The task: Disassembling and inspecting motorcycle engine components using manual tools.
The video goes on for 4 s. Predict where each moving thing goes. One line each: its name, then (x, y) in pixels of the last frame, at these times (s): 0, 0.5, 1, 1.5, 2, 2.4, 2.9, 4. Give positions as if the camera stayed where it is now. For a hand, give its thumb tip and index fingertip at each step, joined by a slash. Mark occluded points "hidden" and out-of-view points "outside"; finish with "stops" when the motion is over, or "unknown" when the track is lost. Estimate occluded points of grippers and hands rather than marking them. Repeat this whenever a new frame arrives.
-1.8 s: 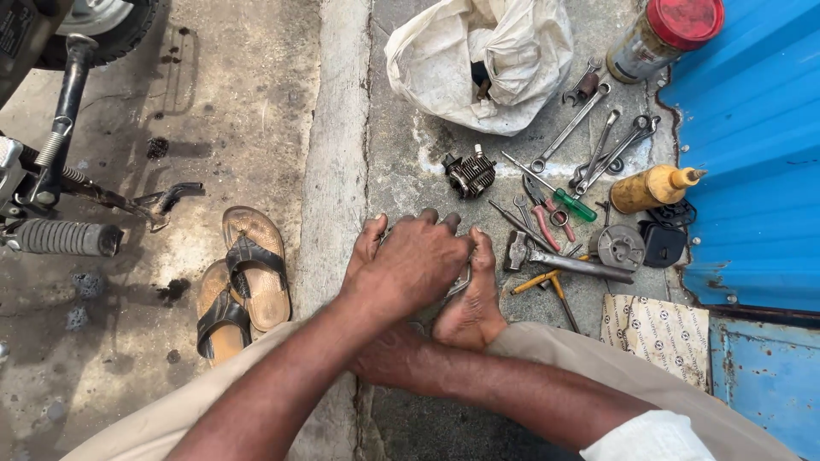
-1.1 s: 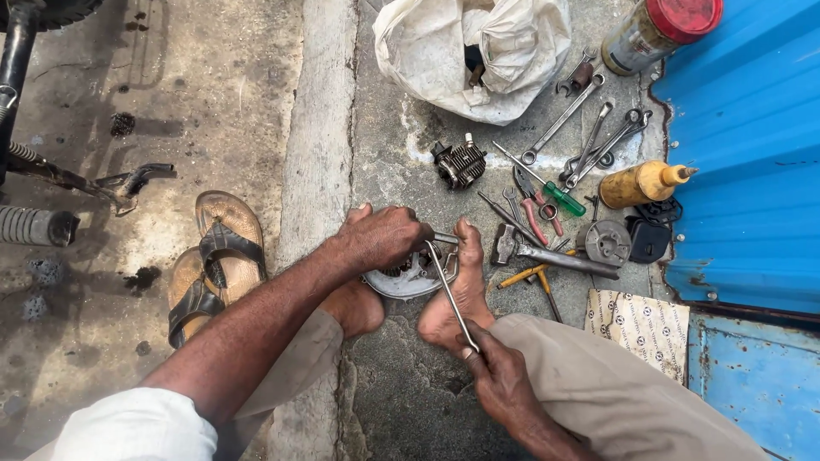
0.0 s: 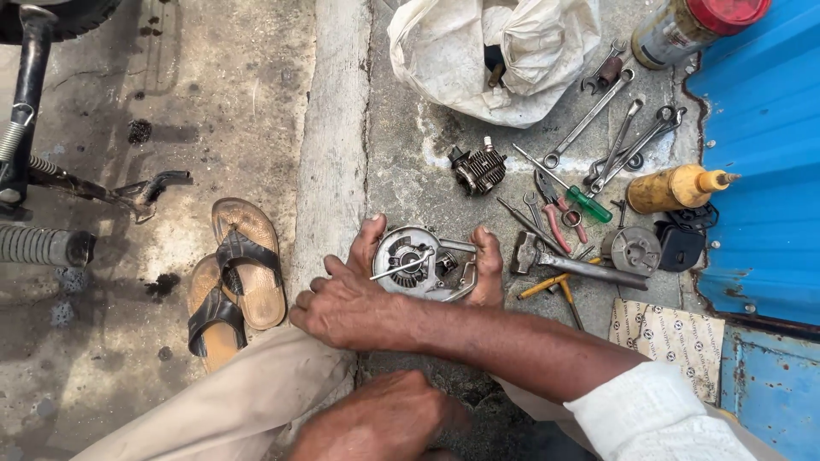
long silver ring spanner: (388, 271) (475, 283) (433, 182) (453, 189) (474, 197) (381, 266) (489, 245) (480, 245)
left hand: (436, 456)/(455, 436) (428, 251)/(424, 247) (446, 242)/(429, 250) (450, 323)/(477, 293) (437, 238)/(430, 238) (463, 325)/(449, 294) (425, 248)/(431, 241) (420, 253)/(420, 251)
right hand: (320, 323)/(315, 313) (508, 343)/(489, 317) (437, 147)/(443, 114) (443, 387)/(425, 366) (511, 175)/(514, 157) (301, 324)/(294, 317) (547, 268)/(511, 241) (529, 256)/(530, 229)

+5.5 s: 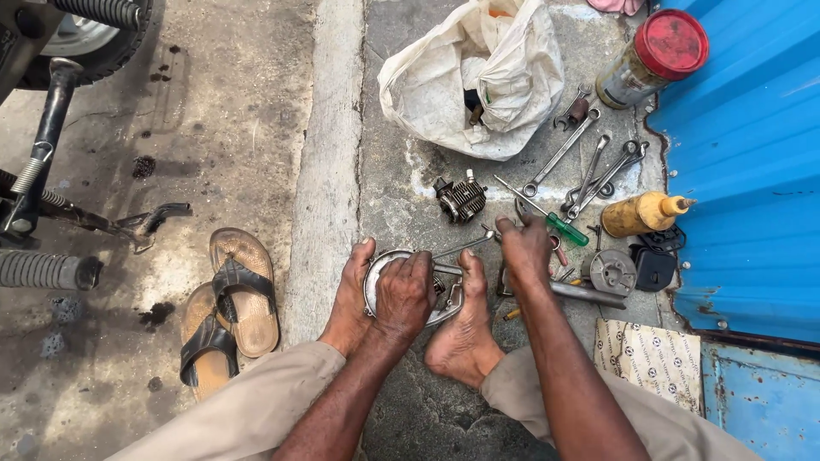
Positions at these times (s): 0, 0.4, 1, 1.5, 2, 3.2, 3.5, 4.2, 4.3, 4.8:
long silver ring spanner: (459, 248) (463, 251) (352, 276) (458, 296) (466, 304) (477, 279) (517, 275) (420, 256) (414, 249) (434, 259)
left hand: (427, 268)/(426, 255) (433, 269)/(428, 254) (402, 310)/(387, 299) (400, 358)/(407, 322) (414, 285)/(431, 267) (412, 272)/(412, 236) (377, 243)/(378, 217) (347, 328)/(346, 306) (349, 330)/(348, 308) (385, 276)/(397, 254)
right hand: (501, 221)/(515, 221) (495, 231)/(492, 229) (304, 288)/(291, 281) (505, 347)/(498, 332) (490, 333)/(492, 312) (495, 333)/(485, 337) (532, 297)/(533, 301) (415, 246)/(405, 237) (413, 249)/(406, 239) (410, 279)/(410, 279)

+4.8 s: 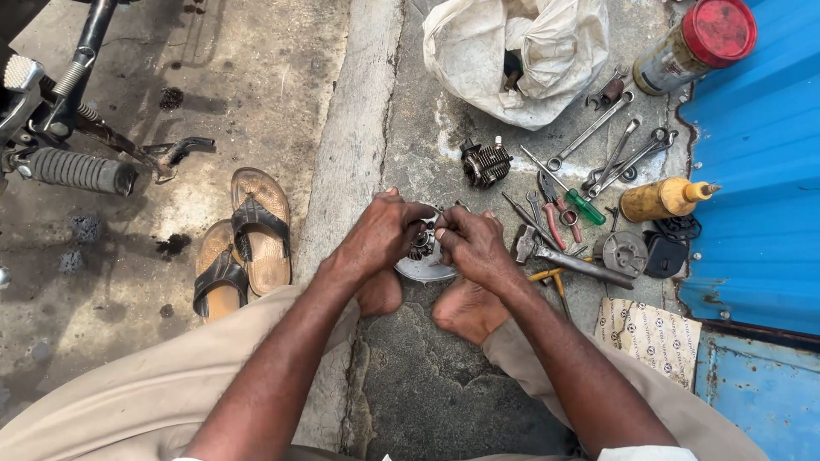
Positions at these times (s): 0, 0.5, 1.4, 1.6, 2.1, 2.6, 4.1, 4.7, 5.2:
long silver ring spanner: (461, 222) (489, 234) (489, 234) (489, 234) (489, 234) (489, 231) (455, 247) (451, 258) (430, 294)
left hand: (422, 222)/(436, 202) (409, 223)/(417, 212) (407, 221)/(413, 217) (407, 223)/(414, 219) (403, 227)/(413, 219) (401, 227)/(413, 217) (410, 236)/(407, 229) (407, 234)/(406, 225) (395, 239)/(418, 217)
right hand: (441, 232)/(441, 233) (428, 218)/(425, 215) (425, 237)/(428, 234) (425, 236)/(429, 235) (415, 235)/(419, 241) (498, 214)/(500, 215) (467, 268)/(467, 254) (458, 296)/(455, 286) (444, 307)/(435, 312)

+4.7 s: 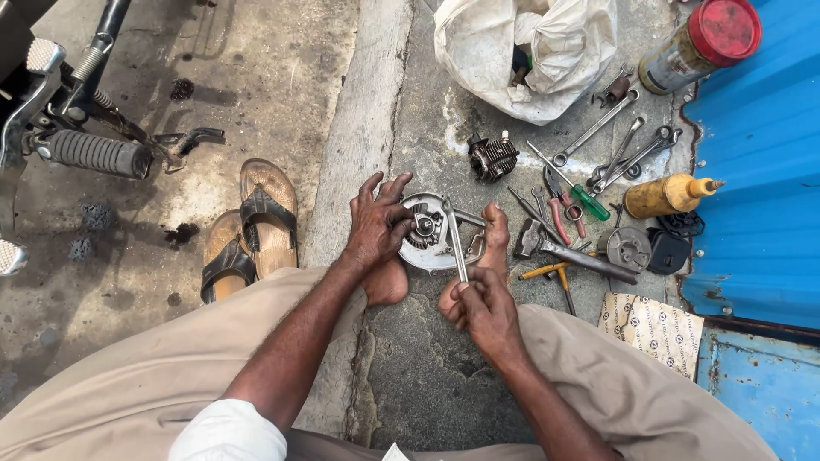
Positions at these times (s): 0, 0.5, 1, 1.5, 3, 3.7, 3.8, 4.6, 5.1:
long silver ring spanner: (457, 250) (436, 284) (426, 285) (410, 286) (381, 285) (401, 281) (403, 281) (455, 243) (468, 217)
right hand: (464, 286)/(461, 278) (450, 297)/(441, 302) (425, 303)/(416, 305) (408, 308)/(398, 299) (377, 288)/(381, 270) (398, 282)/(391, 272) (400, 279)/(388, 276) (469, 242)/(460, 239) (503, 207)/(500, 192)

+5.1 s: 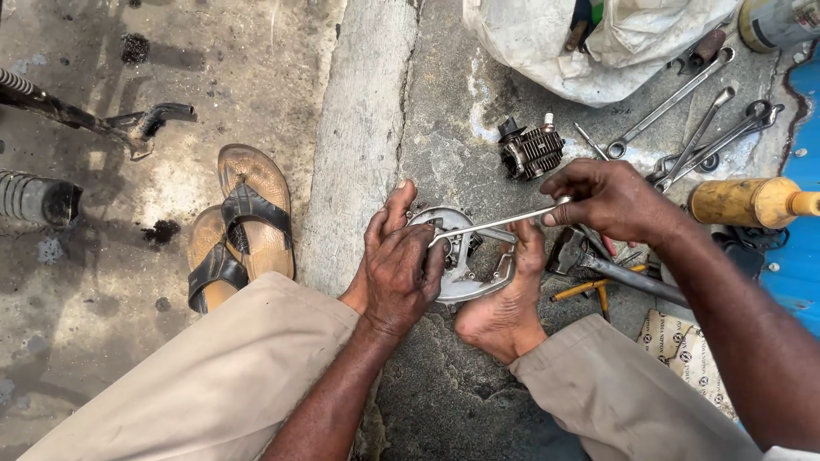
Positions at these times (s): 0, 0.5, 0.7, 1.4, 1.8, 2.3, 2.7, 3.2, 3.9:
long silver ring spanner: (500, 222) (485, 207) (467, 202) (465, 263) (464, 304) (429, 153) (381, 252) (489, 221) hidden
left hand: (439, 244)/(434, 233) (434, 243)/(427, 237) (431, 247)/(423, 238) (407, 241)/(427, 224) (423, 239)/(421, 233) (433, 229)/(412, 216) (375, 258)/(384, 217) (414, 225)/(415, 222) (394, 243)/(417, 229)
right hand: (548, 220)/(545, 194) (556, 162)/(564, 146) (522, 126)/(512, 125) (271, 351)/(274, 315) (485, 358)/(474, 333) (433, 109)/(453, 47) (290, 339)/(295, 309) (564, 227)/(567, 205) (325, 366)/(339, 337)

